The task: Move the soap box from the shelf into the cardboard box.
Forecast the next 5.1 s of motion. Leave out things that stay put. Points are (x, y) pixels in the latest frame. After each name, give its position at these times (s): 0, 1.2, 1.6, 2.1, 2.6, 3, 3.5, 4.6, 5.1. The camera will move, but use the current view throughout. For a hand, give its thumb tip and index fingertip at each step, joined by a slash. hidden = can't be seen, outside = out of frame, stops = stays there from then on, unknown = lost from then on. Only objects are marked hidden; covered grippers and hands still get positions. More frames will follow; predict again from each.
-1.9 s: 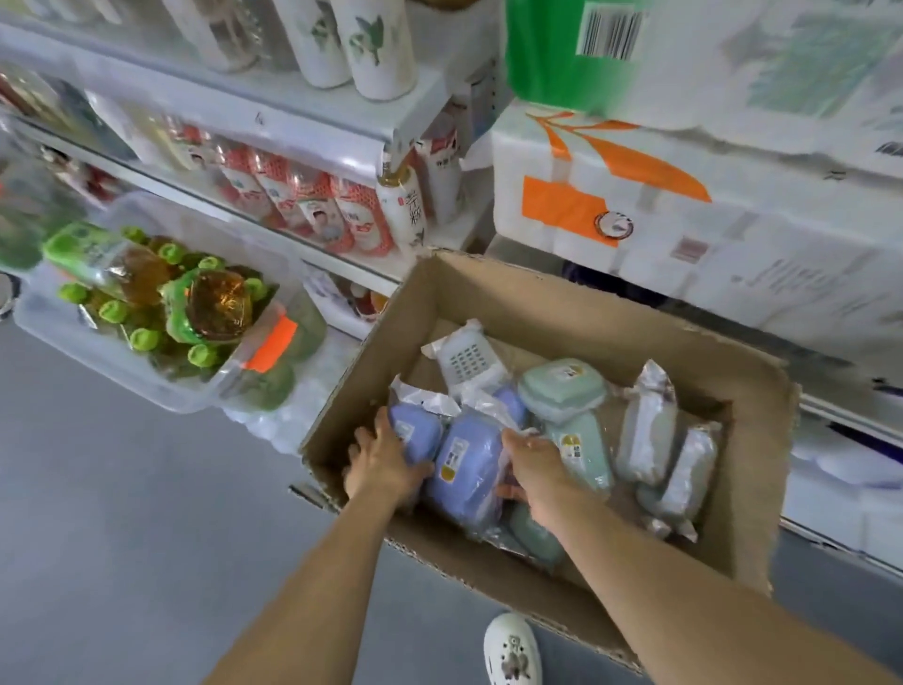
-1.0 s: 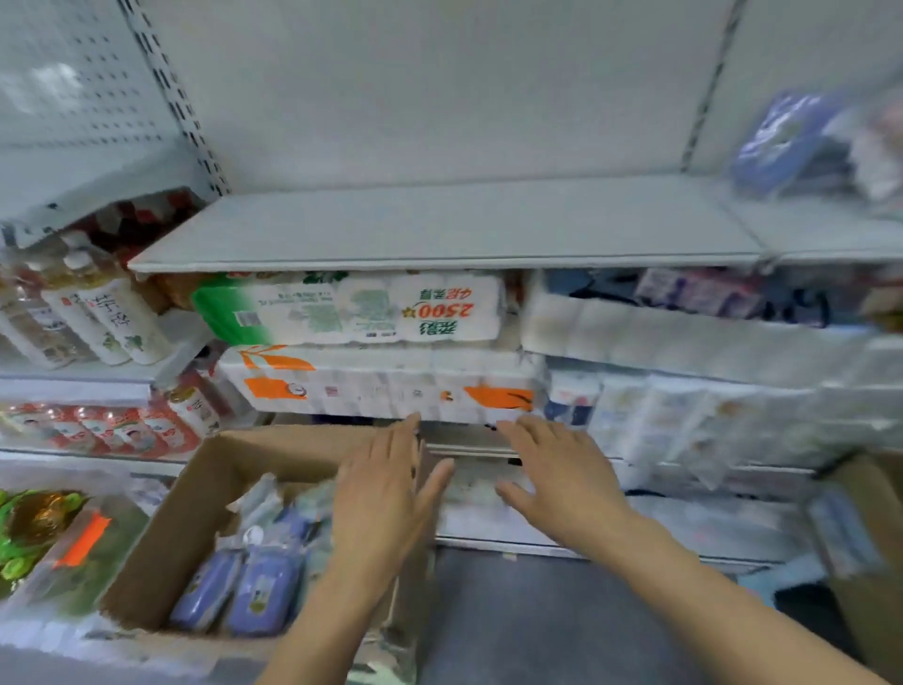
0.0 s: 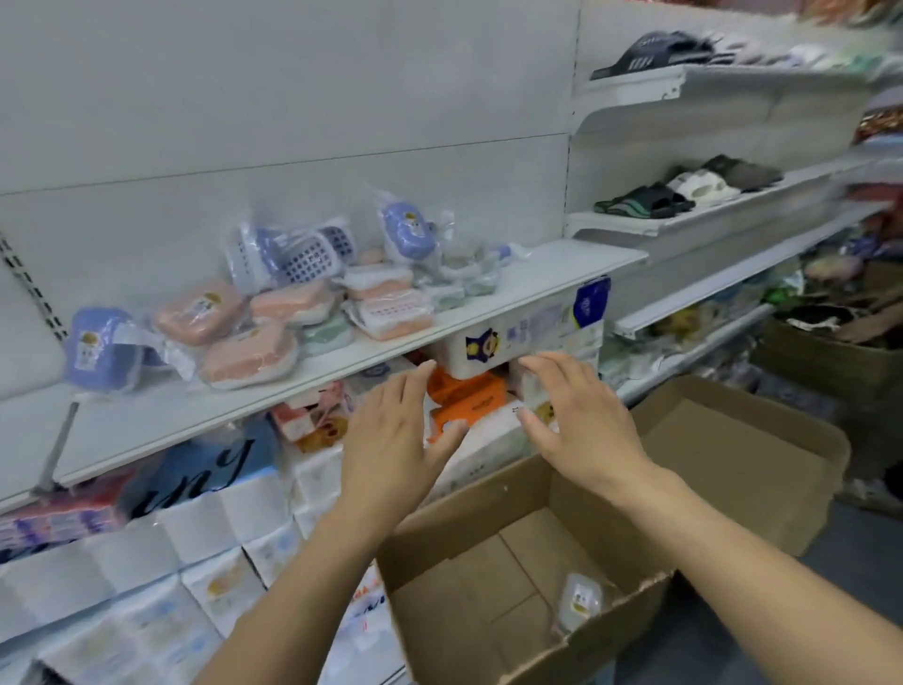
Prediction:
grey soap box: (460, 260) (460, 260) (473, 251) (505, 254) (335, 462) outside outside outside outside
blue soap box: (501, 254) (501, 254) (518, 246) (561, 232) (437, 381) (169, 546) outside outside outside
left hand: (466, 416)/(432, 359) (482, 258)/(446, 236) (490, 255)/(458, 238) (524, 269)/(484, 242) (369, 488)/(281, 465) outside outside outside outside
right hand: (519, 407)/(522, 356) (493, 261)/(483, 231) (514, 264)/(519, 246) (548, 256)/(564, 230) (430, 425)/(435, 357) (179, 598)/(190, 498) outside outside outside

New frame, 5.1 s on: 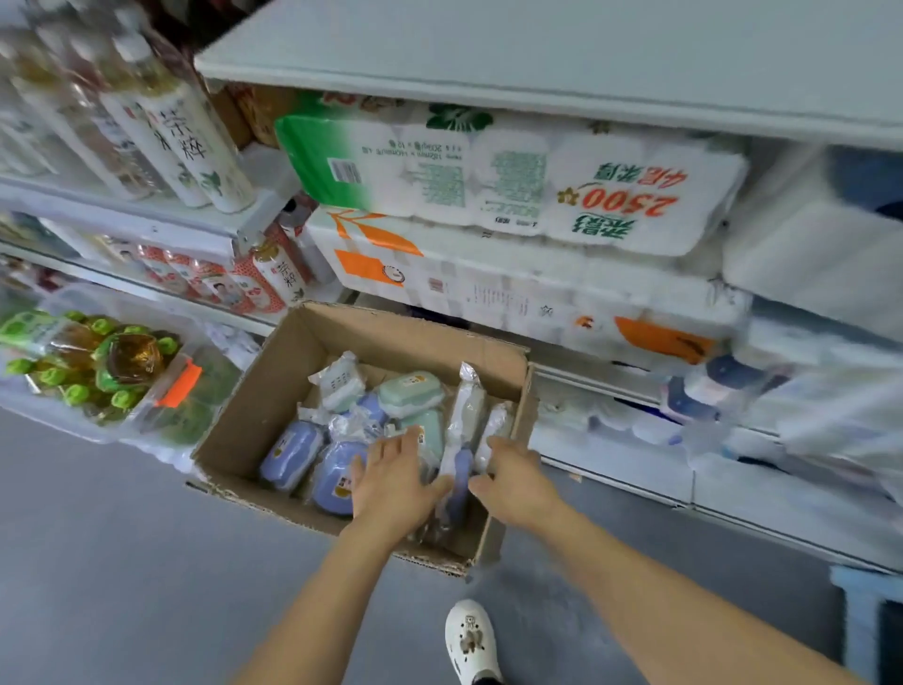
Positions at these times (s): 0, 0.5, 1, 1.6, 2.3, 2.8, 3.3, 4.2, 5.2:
green soap box with white slotted base: outside outside outside outside hidden hidden hidden outside (290, 368)
blue soap box with white slotted base: hidden hidden hidden hidden hidden hidden hidden outside (360, 366)
left hand: (450, 467)/(412, 416) outside unknown
right hand: (476, 474)/(483, 453) outside unknown

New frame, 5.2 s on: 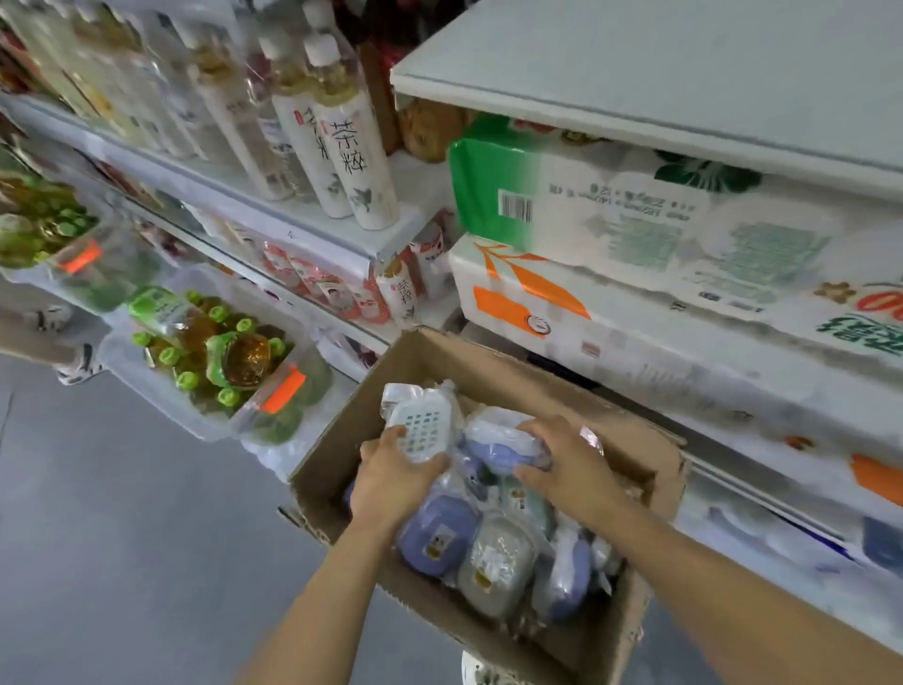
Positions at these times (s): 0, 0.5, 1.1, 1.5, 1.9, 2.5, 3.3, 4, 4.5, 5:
green soap box with white slotted base: (422, 427) (429, 408) (421, 408) stops
blue soap box with white slotted base: (504, 441) (482, 414) stops
left hand: (446, 454)/(403, 423) (437, 418)/(414, 400) outside/(832, 546) unknown
right hand: (510, 465)/(515, 435) (487, 437)/(500, 392) outside unknown

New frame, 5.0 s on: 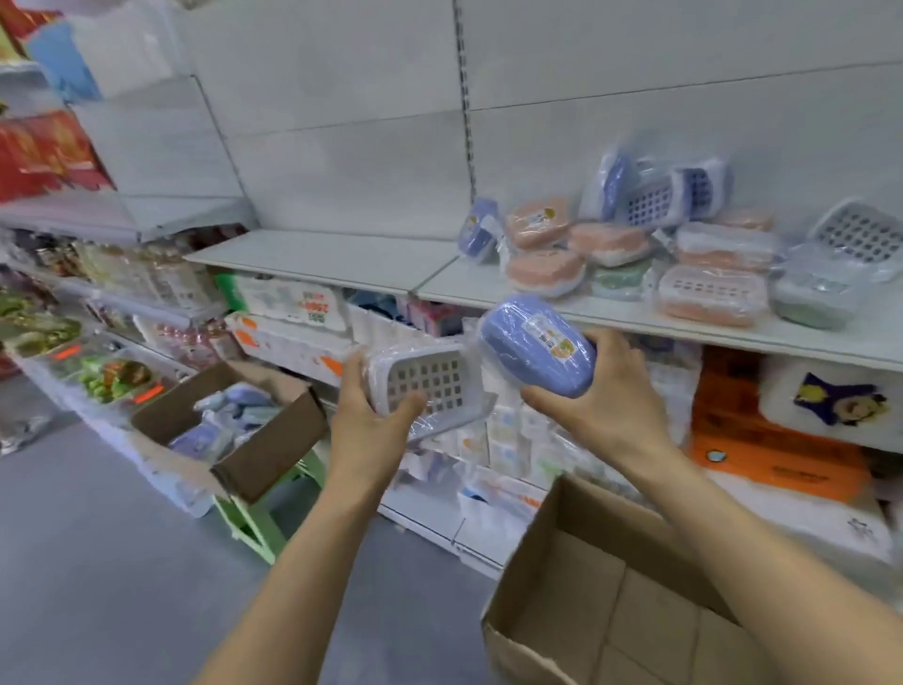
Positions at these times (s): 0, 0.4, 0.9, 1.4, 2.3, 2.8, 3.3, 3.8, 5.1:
grey soap box with white slotted base: (426, 387) (254, 418) (202, 357) (166, 353) (180, 419) (170, 424) stops
blue soap box: (538, 345) (333, 362) (255, 317) (201, 315) (200, 399) (191, 386) hidden hidden hidden
left hand: (420, 393)/(385, 352) (231, 409)/(204, 381) (174, 335)/(170, 333) (139, 329)/(139, 331) (170, 415)/(180, 403) (186, 387)/(193, 371) (184, 302)/(201, 281) (255, 326)/(283, 284) (723, 310)/(698, 264)
right hand: (525, 390)/(572, 342) (316, 402)/(361, 355) (244, 334)/(273, 306) (190, 326)/(220, 309) (194, 409)/(215, 396) (203, 383)/(225, 371) (200, 308)/(222, 295) (276, 349)/(301, 317) (823, 313)/(859, 269)

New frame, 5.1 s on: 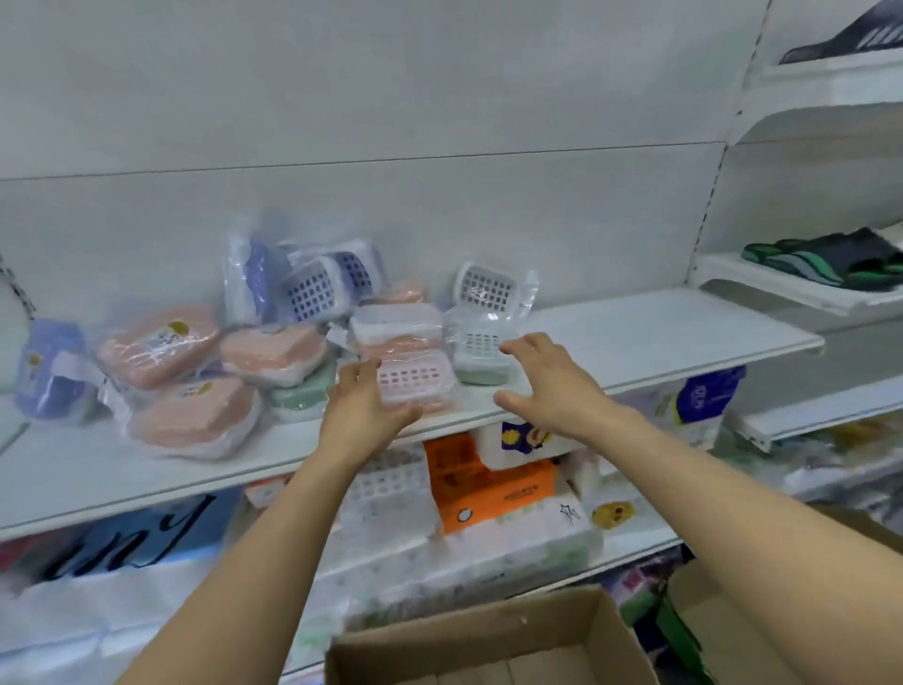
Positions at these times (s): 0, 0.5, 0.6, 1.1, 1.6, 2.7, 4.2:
pink soap box with white slotted base: (413, 380) (481, 374) (496, 374) (463, 431) outside hidden outside
green soap box with white slotted base: (480, 350) (523, 339) (537, 337) (532, 363) (63, 652) outside outside
left hand: (419, 408)/(377, 360) (485, 415)/(442, 395) (503, 405)/(449, 392) (481, 458)/(399, 445) outside unknown
right hand: (497, 392)/(503, 340) (550, 363)/(555, 356) (558, 361)/(564, 358) (557, 394)/(556, 386) outside/(117, 677) outside outside

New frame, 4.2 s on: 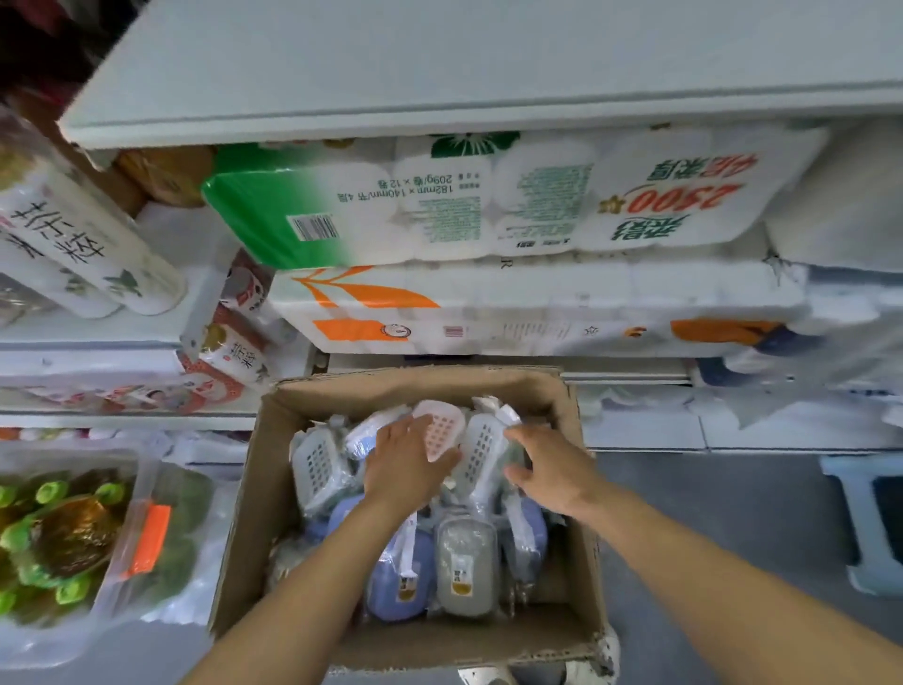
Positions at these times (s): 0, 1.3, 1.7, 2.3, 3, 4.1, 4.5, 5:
pink soap box with white slotted base: (437, 428) hidden hidden hidden hidden hidden (467, 462) (467, 462)

